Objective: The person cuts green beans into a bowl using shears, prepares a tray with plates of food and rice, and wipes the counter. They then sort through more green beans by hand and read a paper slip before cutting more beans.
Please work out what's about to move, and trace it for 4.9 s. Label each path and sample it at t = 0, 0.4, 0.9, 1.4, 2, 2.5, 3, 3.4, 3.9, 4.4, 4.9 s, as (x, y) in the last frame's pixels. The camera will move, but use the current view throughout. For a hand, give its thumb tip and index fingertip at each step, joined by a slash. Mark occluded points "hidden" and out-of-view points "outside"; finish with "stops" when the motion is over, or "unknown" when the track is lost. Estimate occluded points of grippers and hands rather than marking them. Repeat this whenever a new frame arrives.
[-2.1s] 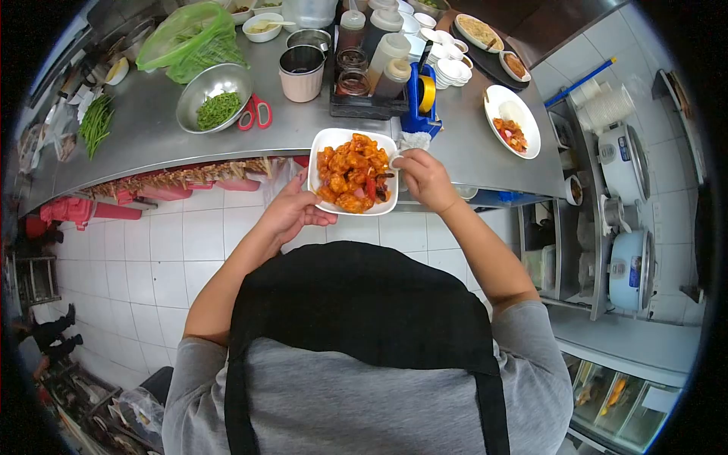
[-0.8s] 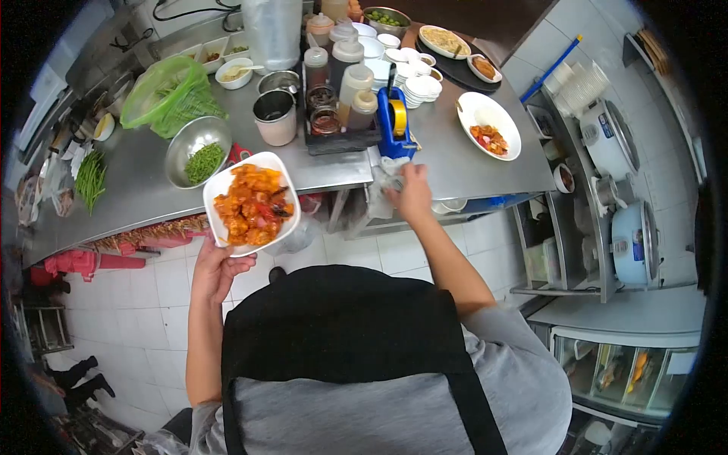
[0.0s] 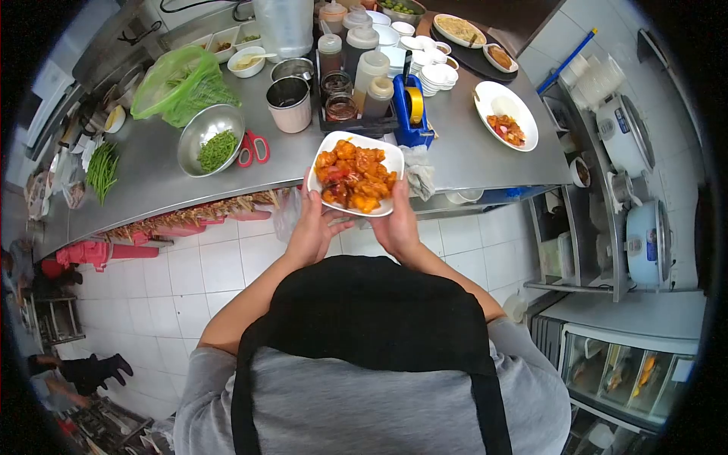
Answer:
square white plate of orange glazed meat: (356, 174) (344, 177) (339, 188) (377, 205) (369, 212) (366, 206) (359, 200) (354, 196) (268, 193) (121, 193) (127, 120)
white wiping cloth: (417, 173) (417, 173) (411, 168) (405, 163) (398, 162) (405, 168) (406, 160) (417, 180) (397, 168) hidden hidden
green plastic bag of green beans: (182, 85) (182, 85) (182, 85) (182, 85) (182, 85) (182, 85) (182, 85) (182, 85) (182, 85) (182, 85) (159, 93)
left hand: (313, 191)/(316, 175) (303, 181)/(312, 170) (287, 176)/(312, 169) (336, 161)/(364, 166) (332, 165)/(359, 177) (325, 162)/(353, 170) unknown
right hand: (402, 181)/(392, 164) (380, 188)/(384, 167) (420, 180)/(433, 161) (412, 166)/(401, 159) (407, 179)/(396, 174) (413, 174)/(404, 168) (412, 193)/(401, 189) (426, 167)/(419, 170) (399, 179)/(395, 162) (185, 44)/(199, 23) (139, 71)/(144, 71)

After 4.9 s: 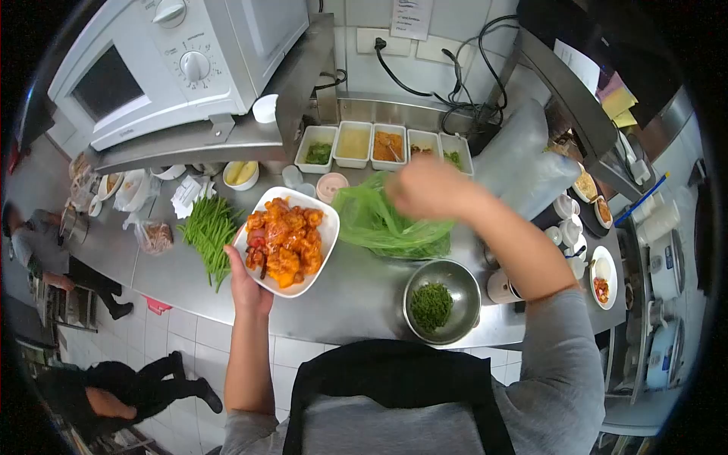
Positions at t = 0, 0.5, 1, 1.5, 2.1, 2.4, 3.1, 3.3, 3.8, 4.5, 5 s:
square white plate of orange glazed meat: (347, 243) (327, 142) (337, 128) (336, 130) (364, 140) (414, 156) (562, 327) (573, 336) (578, 339) (565, 338) (490, 338)
small metal garnish spoon: (392, 150) (389, 143) (388, 134) (387, 125) (385, 109) (457, 139) (634, 293) (616, 295) (618, 294) (608, 330) (524, 323)
right hand: (408, 199)/(405, 196) (401, 144)/(402, 142) (388, 150)/(391, 154) (399, 136)/(399, 138) (405, 125)/(399, 118) (469, 149)/(454, 145) (632, 302)/(629, 297) (614, 299)/(612, 296) (614, 299)/(612, 297) (596, 324)/(594, 317) (526, 310)/(512, 304)

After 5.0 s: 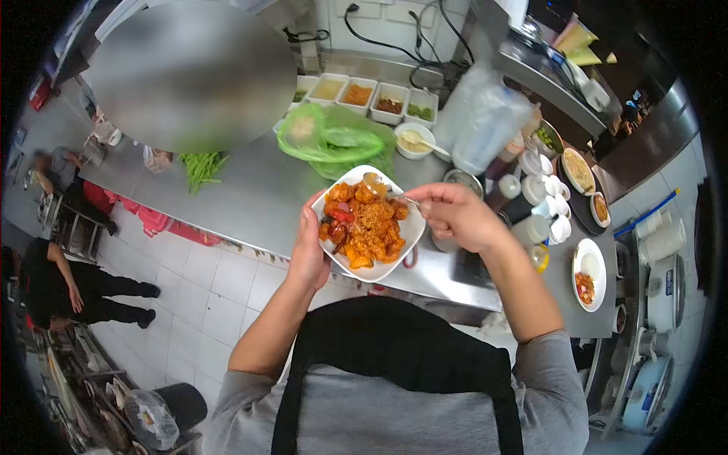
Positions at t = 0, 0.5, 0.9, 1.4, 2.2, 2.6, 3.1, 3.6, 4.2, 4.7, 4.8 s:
square white plate of orange glazed meat: (366, 223) (279, 213) (410, 255) (557, 382) (614, 243) (599, 224) (593, 216) stops
small metal garnish spoon: (387, 191) (354, 91) hidden hidden hidden hidden hidden hidden hidden hidden hidden
left hand: (306, 204)/(330, 192) (225, 211)/(253, 197) (344, 220)/(375, 211) (570, 353)/(570, 352) (611, 219)/(606, 228) (592, 205)/(587, 213) (586, 202)/(581, 208) (627, 216)/(617, 217) outside/(476, 445) outside outside
right hand: (423, 210)/(405, 200) (356, 95)/(362, 89) (474, 253)/(452, 237) (573, 394)/(566, 385) (630, 244)/(623, 246) (603, 217)/(601, 217) (612, 205)/(610, 204) (600, 275)/(595, 272) (679, 238)/(683, 222) (545, 26)/(539, 16) (533, 18)/(529, 11)

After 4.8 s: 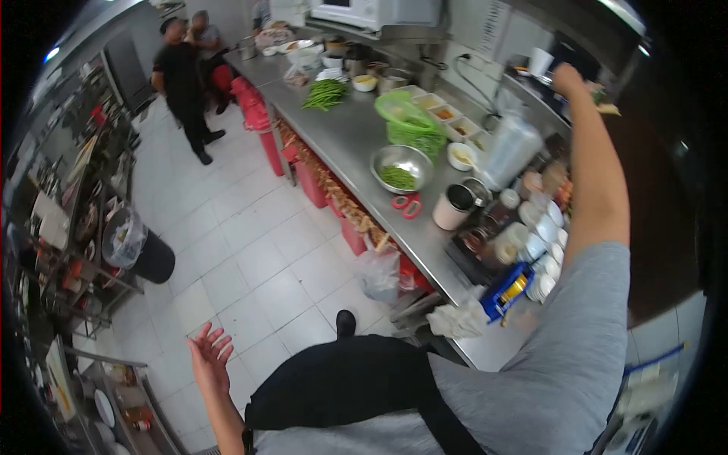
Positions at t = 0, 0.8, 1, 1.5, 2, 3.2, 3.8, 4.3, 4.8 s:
green plastic bag of green beans: (411, 122) (411, 122) (411, 122) (411, 122) (411, 122) (410, 121) (410, 115) (398, 129) (391, 123)
left hand: (187, 337)/(209, 324) (338, 219)/(340, 233) (369, 253)/(366, 267) (449, 284)/(453, 306) (455, 327)/(461, 326) (376, 117)/(387, 114) (397, 81)/(400, 76) (374, 95)/(379, 96) (360, 104)/(367, 108)
right hand: (557, 74)/(559, 72) (536, 69)/(547, 61) (547, 61)/(552, 45) (464, 314)/(472, 308) (478, 321)/(484, 313) (426, 106)/(429, 93) (437, 91)/(436, 93) (418, 130)/(424, 133) (420, 110)/(419, 107)

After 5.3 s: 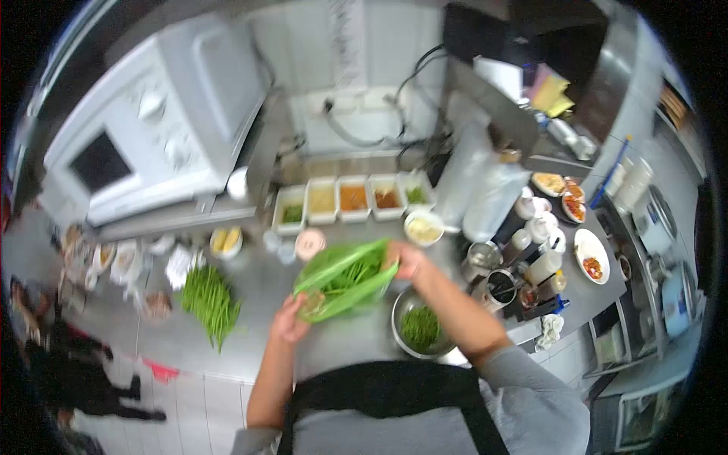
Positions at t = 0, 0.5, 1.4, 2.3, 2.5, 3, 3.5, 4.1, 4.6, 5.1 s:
printed paper order slip: hidden outside (312, 350) (321, 349) (322, 348) (325, 345) (496, 11) outside outside hidden
printed paper order slip: hidden outside outside outside outside outside outside outside outside (310, 342)
left hand: (303, 295)/(311, 288) (273, 274)/(298, 270) (279, 358)/(271, 347) (311, 368)/(310, 356) (311, 369)/(311, 357) (300, 366)/(291, 358) (299, 355)/(287, 345) (300, 355)/(286, 346) (296, 357)/(284, 347) (288, 358)/(278, 349)
right hand: (386, 240)/(383, 245) (442, 175)/(431, 155) (320, 350)/(312, 335) (332, 349)/(325, 335) (332, 349)/(325, 335) (337, 343)/(327, 331) (525, 44)/(518, 27) outside outside (319, 341)/(313, 330)

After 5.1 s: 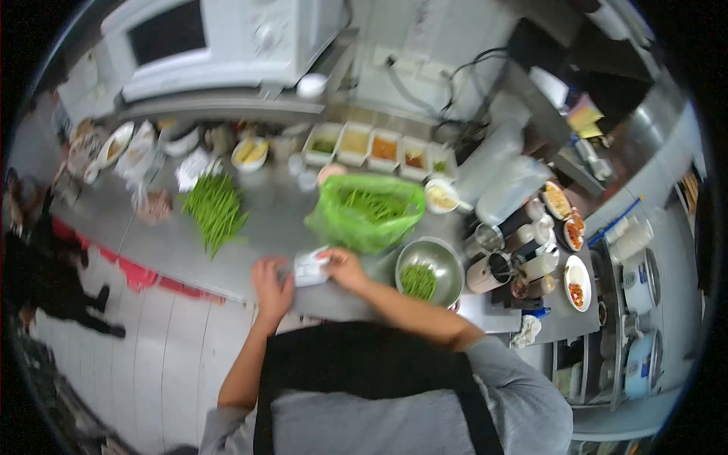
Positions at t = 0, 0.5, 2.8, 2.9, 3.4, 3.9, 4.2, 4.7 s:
left hand: (288, 275)/(281, 262) (301, 284)/(304, 273) unknown

